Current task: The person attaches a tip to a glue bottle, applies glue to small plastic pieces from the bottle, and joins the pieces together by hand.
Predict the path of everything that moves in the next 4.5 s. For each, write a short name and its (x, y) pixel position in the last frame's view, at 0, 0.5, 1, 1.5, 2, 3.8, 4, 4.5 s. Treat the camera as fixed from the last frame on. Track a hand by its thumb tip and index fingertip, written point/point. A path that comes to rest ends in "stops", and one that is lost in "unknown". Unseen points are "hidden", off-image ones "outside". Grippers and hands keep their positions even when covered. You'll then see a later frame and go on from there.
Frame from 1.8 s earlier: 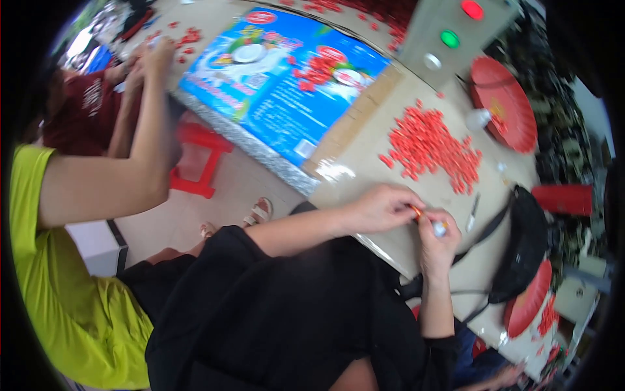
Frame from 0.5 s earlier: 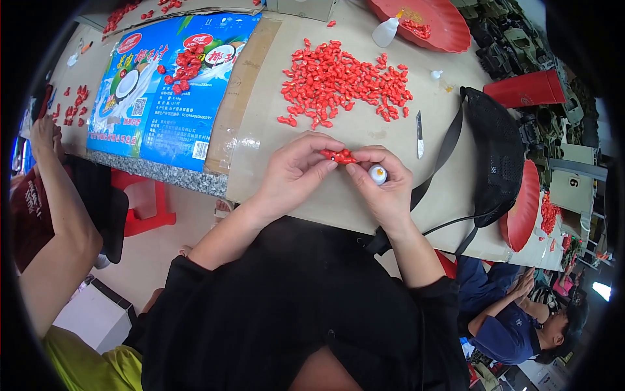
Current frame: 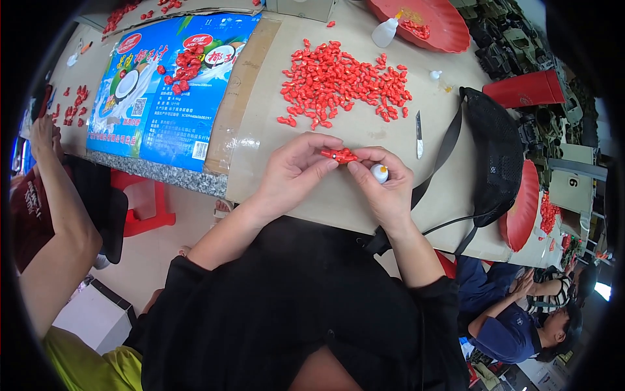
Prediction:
white glue bottle with yellow tip: (379, 173) (380, 172) (375, 170) (371, 172) (409, 166) (453, 156) (454, 157) (439, 146)
red plastic ornament with gold mark: (341, 155) (342, 161) (338, 160) (338, 166) (371, 121) hidden hidden hidden
left hand: (333, 165)/(339, 145) (333, 163)/(339, 145) (335, 167)/(340, 151) (334, 167)/(339, 154) (363, 122)/(370, 110) (400, 94)/(398, 92) (323, 81)/(323, 76) (270, 118)/(270, 107)
right hand: (353, 168)/(355, 156) (355, 166)/(355, 157) (352, 164)/(351, 156) (348, 166)/(349, 166) (401, 147)/(397, 143) (454, 151)/(456, 142) (456, 153)/(457, 139) (442, 146)/(442, 122)

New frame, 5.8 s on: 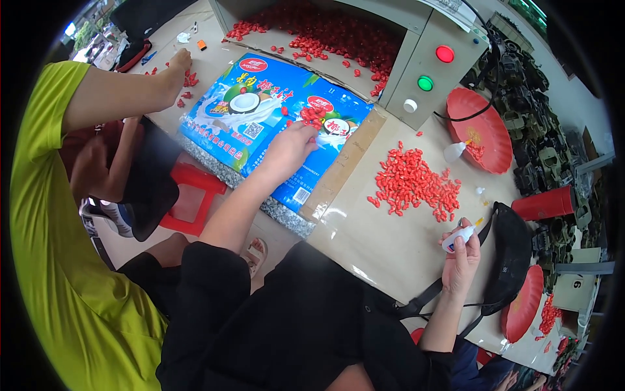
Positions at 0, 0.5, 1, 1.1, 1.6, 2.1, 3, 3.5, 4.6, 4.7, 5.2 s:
handful of red plastic ornaments: (311, 117) (311, 117) (316, 125) (316, 118) (325, 109) (320, 106) (322, 126) (335, 141) (286, 123) (293, 121) hidden
left hand: (317, 148)/(313, 137) (336, 58)/(334, 44) (326, 139)/(319, 119) (325, 131)/(318, 111) (324, 125)/(332, 114) (338, 108)/(340, 110) (325, 142)/(319, 134) (333, 150)/(335, 147) (289, 137)/(292, 127) (296, 138)/(296, 128) (332, 67)/(319, 55)
right hand: (460, 239)/(464, 221) (460, 239)/(464, 223) (455, 241)/(459, 224) (455, 241)/(459, 224) stops

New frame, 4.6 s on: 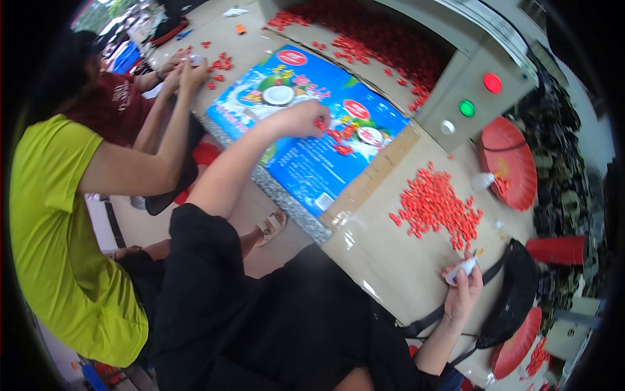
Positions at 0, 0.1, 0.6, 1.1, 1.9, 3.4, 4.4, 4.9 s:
white glue bottle with yellow tip: (461, 271) (463, 274) (461, 273) (458, 271) (460, 277) (453, 282) hidden hidden
red plastic ornament with gold mark: hidden hidden hidden (390, 184) (407, 230) (414, 254) stops
left hand: (320, 138)/(324, 127) (327, 140)/(328, 130) (375, 74)/(362, 59) (385, 193)/(390, 182) (402, 241)/(403, 227) (406, 257)/(410, 246) stops
right hand: (462, 271)/(468, 254) (464, 273)/(469, 256) (462, 272)/(469, 256) (455, 272)/(462, 255) (464, 284)/(467, 264) (448, 282)/(456, 274) unknown

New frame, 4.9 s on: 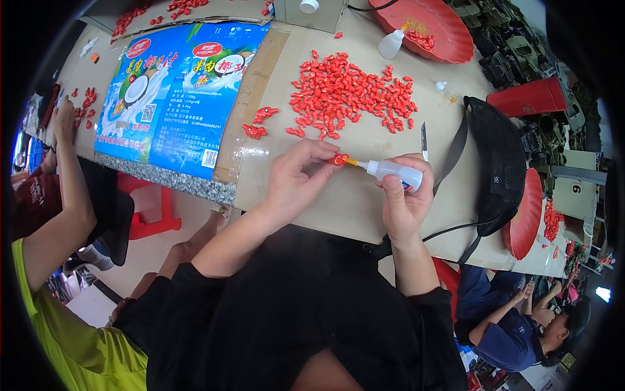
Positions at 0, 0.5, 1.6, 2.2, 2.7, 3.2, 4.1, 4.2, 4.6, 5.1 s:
white glue bottle with yellow tip: hidden hidden (395, 176) (397, 177) (397, 170) (397, 171) (397, 172) (397, 173) (404, 164) (398, 169)

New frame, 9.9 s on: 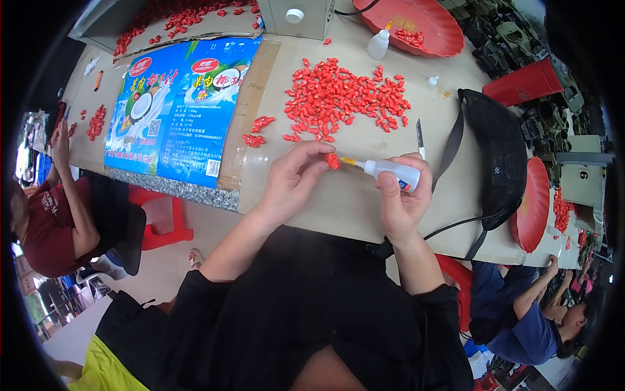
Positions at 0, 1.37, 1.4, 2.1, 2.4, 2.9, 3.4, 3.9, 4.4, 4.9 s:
white glue bottle with yellow tip: (394, 175) (396, 155) (397, 157) (354, 132) (367, 135) (388, 180) (385, 184) (386, 181) (390, 182) (390, 188)
red plastic ornament with gold mark: (333, 161) (320, 159) (316, 161) (308, 168) (312, 170) (335, 173) (340, 173) (341, 175) (343, 178) (345, 179)
small red plastic piece: hidden hidden hidden hidden hidden (367, 163) (364, 164) (366, 163) (356, 173) (354, 179)
left hand: (325, 166)/(330, 150) (321, 170)/(314, 155) (318, 171)/(310, 157) (307, 180)/(297, 167) (312, 179)/(302, 167) (333, 181)/(326, 169) (337, 181)/(336, 168) (335, 181)/(335, 168) (335, 182)/(338, 171) (336, 186)/(337, 177)
right hand: (381, 175)/(395, 164) (411, 158)/(403, 138) (411, 161)/(403, 139) (334, 142)/(345, 134) (341, 143)/(348, 137) (378, 160)/(371, 157) (374, 166)/(372, 163) (375, 164)/(372, 159) (363, 178)/(363, 171) (358, 186)/(360, 182)

